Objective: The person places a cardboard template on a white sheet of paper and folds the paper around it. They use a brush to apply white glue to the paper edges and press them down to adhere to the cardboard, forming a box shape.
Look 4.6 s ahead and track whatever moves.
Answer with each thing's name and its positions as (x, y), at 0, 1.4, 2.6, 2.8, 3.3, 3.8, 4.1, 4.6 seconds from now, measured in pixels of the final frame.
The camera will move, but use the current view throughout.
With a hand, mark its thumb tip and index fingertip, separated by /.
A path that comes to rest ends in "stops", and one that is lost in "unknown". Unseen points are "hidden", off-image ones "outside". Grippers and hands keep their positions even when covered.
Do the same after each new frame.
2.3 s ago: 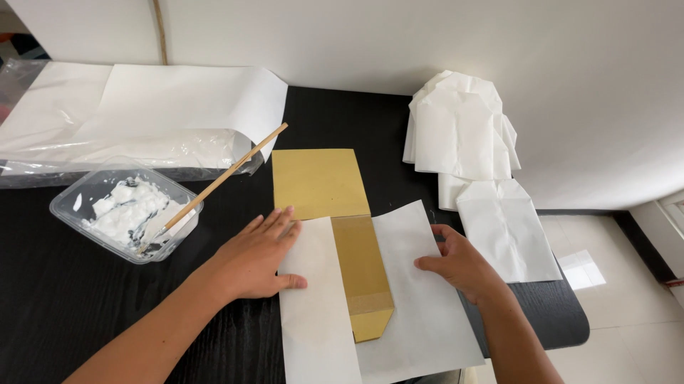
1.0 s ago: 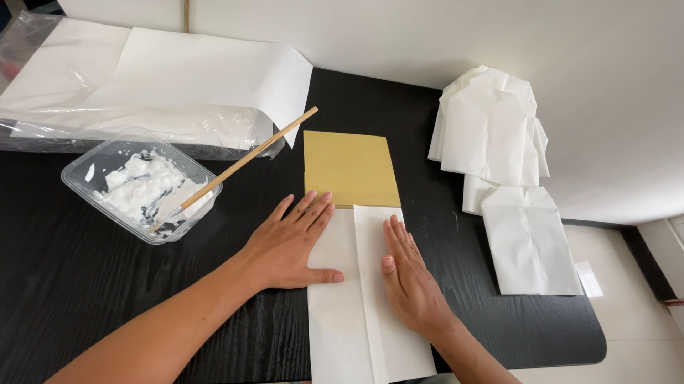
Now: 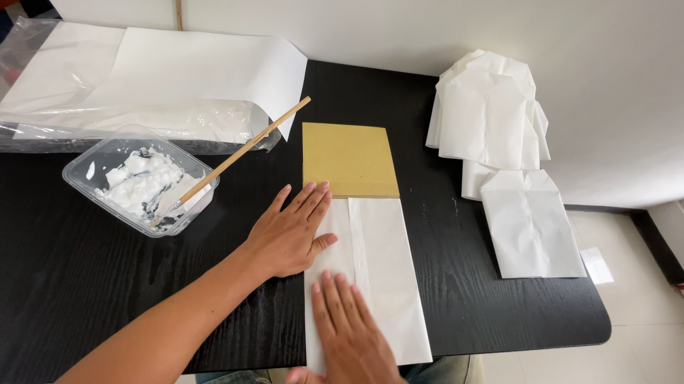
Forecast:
white paper sheet: (363, 283) (357, 258) (354, 248) (356, 252) (360, 258) (356, 276) stops
yellow cardboard template: (348, 162) (352, 149) (355, 153) (346, 154) stops
left hand: (336, 237)/(329, 193) (347, 229)/(352, 193) (353, 286)/(379, 236) (354, 289)/(378, 233) (340, 304)/(379, 232) outside/(343, 282) (321, 371)/(318, 303) (313, 376)/(309, 319)
right hand: (284, 379)/(314, 284) (377, 134)/(385, 122) (353, 108)/(358, 120) (376, 152)/(372, 139) (370, 328)/(376, 288) (372, 378)/(398, 299) (372, 372)/(386, 306) (394, 370)/(403, 319)

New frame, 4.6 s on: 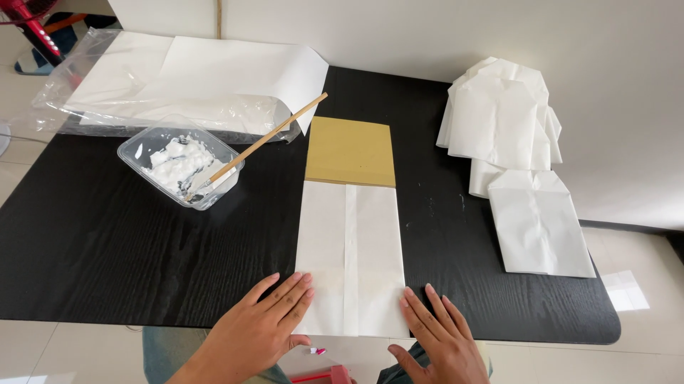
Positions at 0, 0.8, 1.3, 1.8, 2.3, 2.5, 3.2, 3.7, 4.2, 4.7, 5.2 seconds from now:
white paper sheet: (351, 256) (346, 253) (351, 244) (351, 230) (348, 223) (351, 222) (351, 222) (349, 219) (351, 209) stops
yellow cardboard template: (351, 153) (351, 153) (351, 153) (346, 136) (351, 130) stops
left hand: (313, 342)/(312, 290) (333, 327)/(343, 269) (328, 292)/(343, 252) (322, 248)/(344, 223) (334, 227)/(340, 215) (342, 225)/(347, 225) (352, 218)/(353, 223) (326, 236)/(333, 212) (338, 211)/(333, 209) (346, 203)/(351, 199) (359, 229)/(355, 208)
right hand: (390, 347)/(401, 299) (346, 339)/(351, 281) (377, 287)/(357, 261) (381, 255)/(365, 217) (360, 231)/(361, 201) (370, 246)/(362, 219) (382, 254)/(371, 229) (378, 229)/(369, 224) (370, 222)/(374, 213) (372, 221)/(366, 203) (389, 221)/(366, 214)

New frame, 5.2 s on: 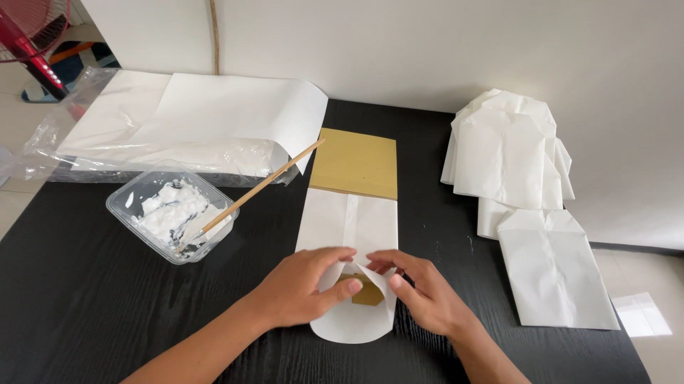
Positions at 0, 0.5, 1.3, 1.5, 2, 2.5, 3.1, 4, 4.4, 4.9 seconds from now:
wooden glue brush: (252, 193) (252, 193) (252, 193) (252, 193) (252, 193) (252, 193) (243, 170) (258, 148) (493, 210) (517, 280)
left hand: (359, 283)/(356, 252) (341, 343)/(341, 287) (338, 298)/(341, 274) (342, 296)/(345, 246) (350, 273)/(356, 246) (366, 273)/(365, 264) (355, 289)/(357, 278) (369, 276)/(365, 276) (367, 289)/(361, 237) (387, 288)/(350, 215)
right hand: (392, 276)/(367, 260) (382, 322)/(382, 275) (385, 301)/(383, 277) (391, 293)/(379, 288) (391, 295)/(389, 277) (333, 197)/(345, 176) (276, 129)/(273, 139) (302, 122)/(306, 121) (624, 237)/(588, 239) (607, 309)/(620, 308)

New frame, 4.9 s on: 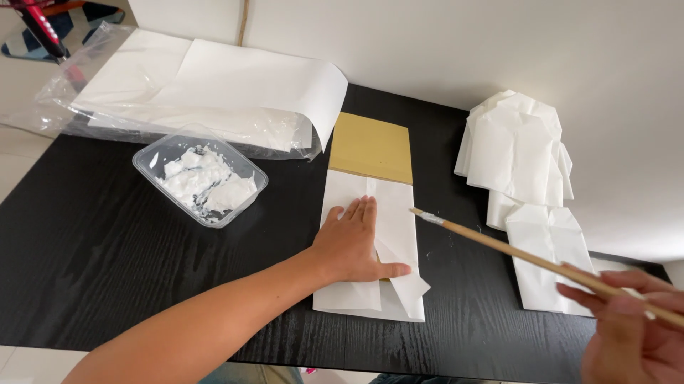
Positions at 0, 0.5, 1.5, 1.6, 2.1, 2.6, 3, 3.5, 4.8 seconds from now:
wooden glue brush: (545, 265) (499, 266) (482, 262) (485, 267) (487, 274) (499, 304) (506, 301) (500, 312) (542, 342)
left hand: (410, 270)/(373, 199) (403, 281)/(363, 192) (397, 290)/(375, 196) (398, 290)/(375, 195) (396, 292)/(376, 195) (396, 291)/(377, 196) (395, 297)/(378, 198) (392, 299)/(378, 198) (389, 305)/(384, 202)
right hand: (627, 293)/(639, 292) (509, 273)/(531, 268) (494, 271)/(513, 268) (499, 276)/(518, 272) (498, 281)/(519, 280) (504, 314)/(524, 311) (506, 304)/(524, 300) (506, 313)/(525, 316) (565, 335)/(593, 341)

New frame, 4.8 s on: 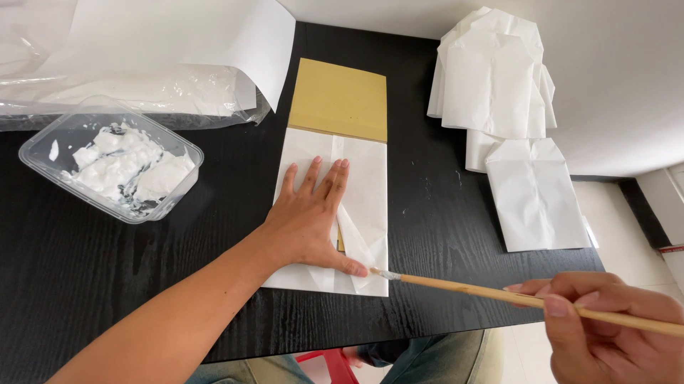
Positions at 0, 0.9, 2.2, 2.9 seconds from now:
wooden glue brush: (529, 301) (515, 284) (204, 116) (215, 126)
left hand: (366, 278)/(349, 164) (367, 278)/(348, 163) (347, 209)/(333, 162) (336, 234)/(339, 190)
right hand: (554, 294)/(586, 300) (519, 286)/(556, 285) (189, 53)/(219, 58) (350, 176)/(353, 173)

